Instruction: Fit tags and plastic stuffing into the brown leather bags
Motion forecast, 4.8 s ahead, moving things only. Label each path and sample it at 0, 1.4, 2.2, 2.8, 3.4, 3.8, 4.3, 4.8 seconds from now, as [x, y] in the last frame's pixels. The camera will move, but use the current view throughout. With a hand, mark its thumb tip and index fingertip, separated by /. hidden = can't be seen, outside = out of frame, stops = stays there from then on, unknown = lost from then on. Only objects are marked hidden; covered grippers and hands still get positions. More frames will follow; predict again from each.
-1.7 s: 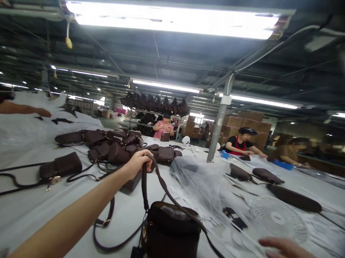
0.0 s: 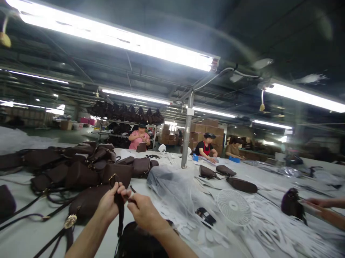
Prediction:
brown leather handbag with strap and black tag: [144, 244] [137, 256] [137, 253] [143, 247] [146, 242] [146, 242] [145, 244] [145, 244]
white paper strip: hidden hidden hidden hidden hidden [190, 227] outside outside
left hand: [119, 184]/[118, 185] [124, 178]/[122, 187] [144, 205]/[140, 210] [148, 213]/[148, 212] [149, 201]/[143, 205] [148, 200]/[142, 203] [149, 204]/[145, 204] [148, 203]/[144, 203]

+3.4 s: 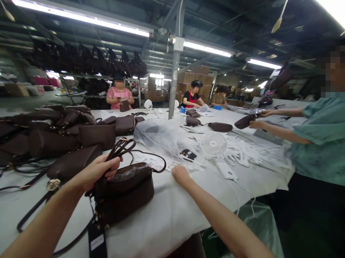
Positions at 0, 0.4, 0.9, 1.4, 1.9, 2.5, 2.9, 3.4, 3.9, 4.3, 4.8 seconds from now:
brown leather handbag with strap and black tag: [125, 193] [126, 193] [125, 194] [125, 195] [122, 196] [117, 203] [115, 203] [117, 202] [115, 206] [117, 203] [120, 201]
white paper strip: hidden [173, 167] [182, 213] [177, 205] [194, 217] [134, 185] [123, 182] [125, 174] [123, 163] stops
left hand: [123, 160]/[118, 163] [122, 159]/[117, 162] [124, 161]/[120, 162] [123, 161]/[120, 162] [122, 161]/[120, 160] [117, 162]/[124, 152] [118, 165]/[117, 139] [110, 150]/[116, 158] [118, 157]/[121, 164] [117, 160]/[122, 155] [119, 163]/[125, 159]

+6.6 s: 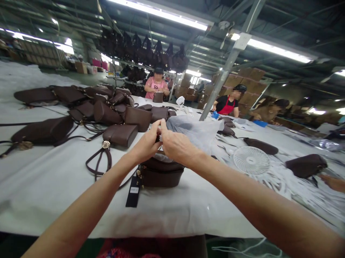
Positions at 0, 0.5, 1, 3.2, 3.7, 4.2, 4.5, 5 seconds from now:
brown leather handbag with strap and black tag: [161, 171] [168, 169] [168, 165] [162, 171] [165, 167] [169, 170] stops
left hand: [162, 142]/[166, 122] [165, 171]/[167, 173] [166, 170]/[169, 172] unknown
right hand: [168, 142]/[163, 128] [169, 140]/[165, 141] [170, 144]/[168, 144] [154, 159]/[155, 157] [167, 158]/[170, 162] [177, 155]/[175, 154] [167, 150]/[168, 150] [176, 154]/[175, 150]

